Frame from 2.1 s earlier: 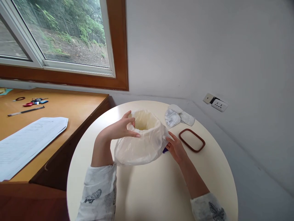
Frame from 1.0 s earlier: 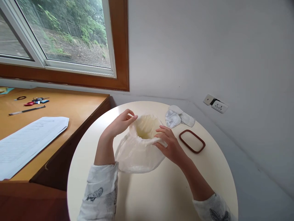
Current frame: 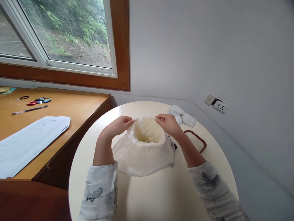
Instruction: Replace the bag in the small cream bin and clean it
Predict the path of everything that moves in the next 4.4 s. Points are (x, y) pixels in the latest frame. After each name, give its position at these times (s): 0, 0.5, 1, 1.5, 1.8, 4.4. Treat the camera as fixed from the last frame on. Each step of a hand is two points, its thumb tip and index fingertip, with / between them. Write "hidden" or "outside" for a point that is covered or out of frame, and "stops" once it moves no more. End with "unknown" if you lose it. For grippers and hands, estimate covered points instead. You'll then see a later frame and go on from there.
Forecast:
small cream bin: (148, 141) (148, 141) (146, 143) (146, 144) (147, 145) (147, 150)
translucent white plastic bag: (145, 149) (146, 150) (146, 152) (146, 153) (148, 154) (147, 160)
left hand: (135, 122)/(128, 128) (134, 120)/(127, 124) (139, 124)/(140, 121) (138, 125)/(140, 125) (138, 126)/(139, 128) (142, 121)/(147, 120)
right hand: (157, 119)/(154, 119) (158, 118)/(157, 118) (149, 123)/(152, 124) (151, 125)/(146, 126) (148, 138)/(145, 139) unknown

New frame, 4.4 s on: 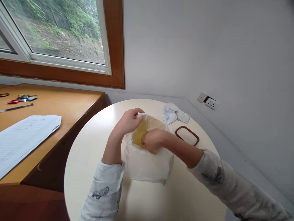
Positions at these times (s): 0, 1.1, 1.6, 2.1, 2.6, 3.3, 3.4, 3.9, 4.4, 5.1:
small cream bin: (146, 146) (145, 136) (145, 139) (144, 137) stops
translucent white plastic bag: (147, 155) (144, 146) (150, 147) (147, 145) (144, 144) stops
brown bin rim ring: (187, 137) (187, 137) (187, 137) (188, 138) (176, 118) (140, 109) (140, 110) (145, 120) (148, 120) (160, 111)
left hand: (141, 118)/(145, 118) (138, 120)/(134, 106) (145, 149)/(125, 125) unknown

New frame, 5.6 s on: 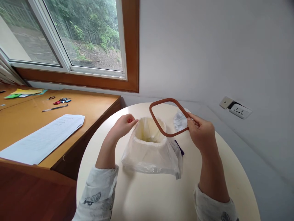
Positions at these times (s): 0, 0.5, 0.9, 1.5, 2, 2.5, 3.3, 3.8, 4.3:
brown bin rim ring: (170, 117) (171, 117) (171, 116) (159, 144) (159, 142) (153, 120) (153, 118) (150, 122) (150, 126)
left hand: (139, 120)/(135, 124) (144, 132)/(142, 134) (145, 143)/(144, 146) (139, 114)/(142, 119) (145, 121)/(142, 129) (137, 113)/(137, 118) (138, 118)/(142, 112) (136, 118)/(136, 121) (139, 121)/(133, 128)
right hand: (190, 120)/(186, 114) (191, 120)/(187, 114) (191, 120)/(187, 114) (177, 126)/(170, 122) (174, 124)/(169, 119) (175, 122)/(174, 112) (164, 134)/(172, 108) (164, 136)/(167, 112) (165, 138)/(165, 116)

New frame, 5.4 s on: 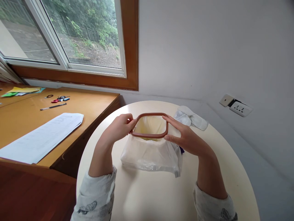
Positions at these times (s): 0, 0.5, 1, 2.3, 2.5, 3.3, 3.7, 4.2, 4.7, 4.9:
left hand: (137, 122)/(131, 128) (137, 123)/(131, 129) (137, 124)/(130, 129) (138, 125)/(131, 130) (139, 124)/(131, 129) (142, 127)/(142, 119) (142, 129)/(146, 120) (143, 130)/(144, 119) (140, 135)/(140, 118) (139, 139)/(140, 118)

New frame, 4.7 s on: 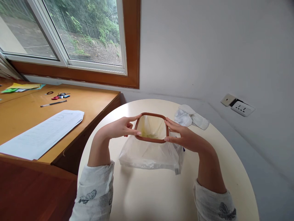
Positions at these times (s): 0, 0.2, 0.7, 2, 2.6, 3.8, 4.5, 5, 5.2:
small cream bin: (152, 137) (152, 137) (152, 137) (152, 137) (152, 137) (151, 136) (152, 135) (154, 130) (155, 131)
translucent white plastic bag: (151, 146) (151, 146) (151, 146) (151, 146) (151, 146) (151, 146) (151, 145) (153, 138) (153, 138)
left hand: (142, 133)/(142, 115) (141, 136)/(142, 116) (141, 136)/(142, 116) (143, 135)/(144, 117) (143, 135)/(146, 124) (142, 123)/(131, 129) (142, 122)/(132, 128) (144, 125)/(133, 128) (145, 127)/(133, 130)
right hand: (165, 139)/(163, 121) (165, 139)/(163, 120) (166, 139)/(164, 119) (166, 139)/(164, 121) (166, 139)/(163, 121) (168, 127)/(174, 140) (166, 129)/(174, 141) (168, 130)/(177, 138) (168, 132)/(178, 139)

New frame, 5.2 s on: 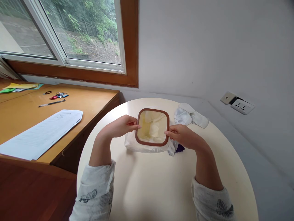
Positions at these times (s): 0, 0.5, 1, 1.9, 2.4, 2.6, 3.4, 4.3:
small cream bin: (152, 130) (152, 131) (151, 129) (150, 128) (152, 124) (152, 123) (154, 121) (155, 115)
translucent white plastic bag: (151, 138) (152, 139) (151, 138) (150, 136) (151, 131) (151, 130) (151, 126) (156, 120)
brown bin rim ring: (153, 127) (152, 129) (152, 123) (150, 118) (152, 113) (153, 112) (154, 109) (155, 105)
left hand: (142, 127)/(130, 129) (141, 130)/(133, 133) (141, 120)/(133, 126) (141, 115)/(139, 114) (145, 124)/(144, 119) (144, 122)/(144, 120) (147, 118)/(146, 111) (155, 123)/(155, 118)
right hand: (166, 131)/(176, 138) (167, 132)/(176, 139) (166, 127)/(174, 135) (162, 132)/(159, 125) (164, 126)/(160, 120) (164, 125)/(160, 119) (161, 122)/(161, 117) (176, 118)/(177, 108)

